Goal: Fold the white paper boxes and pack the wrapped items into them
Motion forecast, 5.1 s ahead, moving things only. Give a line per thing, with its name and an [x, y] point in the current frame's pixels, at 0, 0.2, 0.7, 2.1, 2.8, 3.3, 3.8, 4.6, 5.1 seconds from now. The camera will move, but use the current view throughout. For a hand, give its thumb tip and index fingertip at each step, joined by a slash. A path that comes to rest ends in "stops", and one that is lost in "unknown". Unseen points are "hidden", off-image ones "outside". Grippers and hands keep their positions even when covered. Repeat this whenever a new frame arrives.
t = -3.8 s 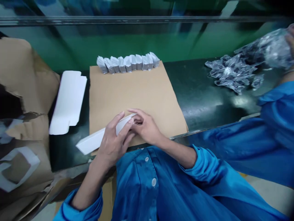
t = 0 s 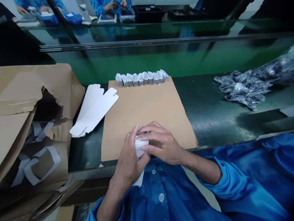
white paper box: [140, 157] [134, 163] [122, 147] [127, 138] [123, 141] [121, 138] [158, 117] [211, 119] [211, 119]
white paper box: hidden hidden hidden [98, 112] [98, 112] [98, 112] [98, 112] [145, 141] [148, 140]
small gray wrapped item: [119, 80] [119, 80] [113, 82] [157, 111] [147, 130] hidden hidden hidden hidden
left hand: [146, 147]/[137, 125] [143, 140]/[131, 122] [118, 125]/[111, 113] [139, 138]/[149, 135] [135, 141]/[147, 138] [138, 132]/[143, 128] [131, 129]/[123, 114] [126, 148]/[116, 124] [130, 142]/[130, 134]
right hand: [140, 148]/[136, 142] [136, 141]/[130, 138] [116, 84]/[112, 79] [159, 116]/[154, 108] [151, 135]/[146, 125] [151, 128]/[143, 117] [173, 111]/[170, 99] [154, 154]/[148, 149] [148, 147]/[142, 131]

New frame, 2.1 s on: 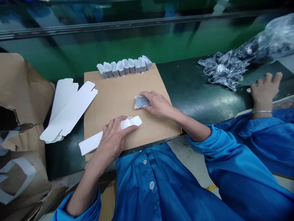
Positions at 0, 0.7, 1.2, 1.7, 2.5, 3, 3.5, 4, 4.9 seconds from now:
white paper box: [108, 136] [103, 139] [99, 137] [139, 109] [192, 104] [192, 104] hidden hidden hidden
white paper box: [76, 109] [76, 109] [76, 109] [76, 109] [130, 136] [134, 134] [120, 126] [121, 146] [123, 152]
small gray wrapped item: [142, 102] [132, 124] hidden hidden hidden hidden hidden hidden hidden
left hand: [125, 132]/[136, 128] [121, 136]/[134, 131] [123, 127]/[127, 122] [112, 125]/[98, 109] [102, 147]/[89, 123] [112, 139]/[112, 131] [116, 141]/[92, 120] [129, 137]/[120, 129] [130, 137]/[118, 120]
right hand: [145, 107]/[139, 99] [137, 127]/[130, 118] [136, 121]/[127, 110] [156, 100]/[153, 88] [137, 148]/[132, 143] [132, 141]/[124, 125] [131, 132]/[126, 116] [130, 102]/[125, 106] [124, 137]/[117, 135]

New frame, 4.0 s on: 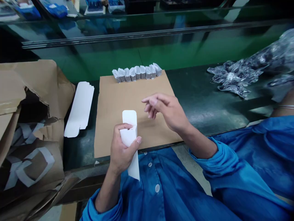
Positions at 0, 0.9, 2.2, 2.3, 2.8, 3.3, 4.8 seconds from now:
white paper box: [131, 145] [133, 150] [130, 138] [128, 137] [120, 135] [120, 137] [191, 106]
white paper box: hidden hidden [80, 110] [80, 110] [80, 110] [80, 110] [126, 112]
small gray wrapped item: [116, 76] [116, 76] [113, 92] [123, 94] [154, 109] [145, 130] hidden
left hand: [139, 137]/[131, 128] [139, 138]/[129, 121] [130, 142]/[136, 132] [129, 141]/[132, 129] [136, 134]/[146, 126] [132, 139]/[144, 140] [144, 151]/[130, 132]
right hand: [143, 104]/[138, 108] [136, 136]/[129, 133] [115, 94]/[107, 90] [122, 96]/[117, 89] [158, 112]/[153, 104] [150, 132]/[142, 128] [127, 118]/[125, 116]

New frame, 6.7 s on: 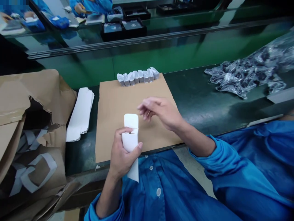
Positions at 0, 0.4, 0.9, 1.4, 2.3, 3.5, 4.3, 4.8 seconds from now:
white paper box: [131, 147] [132, 146] [128, 153] [119, 143] [119, 137] [124, 139] [122, 140] [197, 113]
small gray wrapped item: [121, 79] [121, 79] [121, 79] [119, 81] [118, 92] [147, 131] hidden hidden
left hand: [138, 142]/[131, 131] [141, 141]/[116, 126] [136, 142]/[124, 124] [112, 119]/[105, 115] [120, 139]/[124, 129] [133, 141]/[148, 137] [141, 138]/[148, 131] [83, 123]/[85, 120]
right hand: [142, 103]/[139, 112] [129, 135]/[128, 133] [129, 140]/[123, 137] [116, 84]/[109, 72] [120, 96]/[116, 93] [152, 134]/[144, 124] [141, 127]/[138, 117] [185, 91]/[184, 88]

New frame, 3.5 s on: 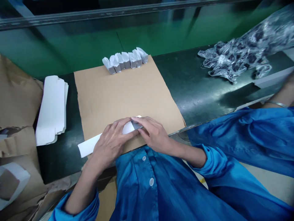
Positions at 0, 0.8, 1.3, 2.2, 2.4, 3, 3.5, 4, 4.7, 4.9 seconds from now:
white paper box: [108, 138] [103, 141] [193, 103] [193, 103] [193, 103] [193, 103] [193, 103] hidden hidden hidden
white paper box: [51, 109] [51, 109] [51, 105] [125, 133] [128, 136] [131, 132] [104, 131] [119, 148] [115, 157] [115, 157]
left hand: [122, 136]/[138, 130] [129, 133]/[137, 125] [56, 122]/[59, 117] [103, 143]/[108, 131] [107, 145]/[109, 131] [105, 136]/[110, 132] [122, 130]/[85, 120] [128, 142]/[118, 129] [131, 142]/[99, 122] [129, 140]/[104, 121]
right hand: [142, 128]/[132, 118] [128, 121]/[125, 109] [177, 76]/[176, 73] [134, 140]/[124, 120] [136, 140]/[126, 122] [140, 130]/[129, 123] [122, 154]/[116, 129] [125, 96]/[122, 107] [114, 143]/[108, 139] [116, 142]/[108, 140]

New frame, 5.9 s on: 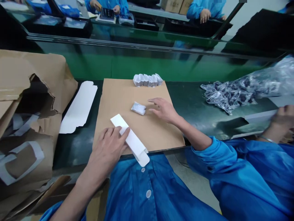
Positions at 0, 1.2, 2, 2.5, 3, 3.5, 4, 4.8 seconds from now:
white paper box: [130, 139] [122, 133] [158, 120] [192, 116] [192, 116] [192, 116] [192, 116] hidden
white paper box: [79, 107] [79, 107] [79, 107] [106, 103] [141, 135] [145, 132] [123, 130] [134, 143]
small gray wrapped item: [138, 109] [144, 129] hidden hidden hidden hidden hidden hidden
left hand: [126, 141]/[130, 130] [136, 135]/[143, 138] [121, 121]/[113, 103] [105, 120]/[102, 114] [120, 129]/[121, 128] [122, 133]/[122, 130] [136, 130]/[112, 116] [140, 139]/[126, 121]
right hand: [150, 111]/[146, 103] [148, 131]/[144, 127] [169, 112]/[167, 100] [139, 124]/[138, 108] [144, 141]/[139, 122] [148, 135]/[138, 126] [134, 150]/[131, 129] [134, 129]/[134, 125]

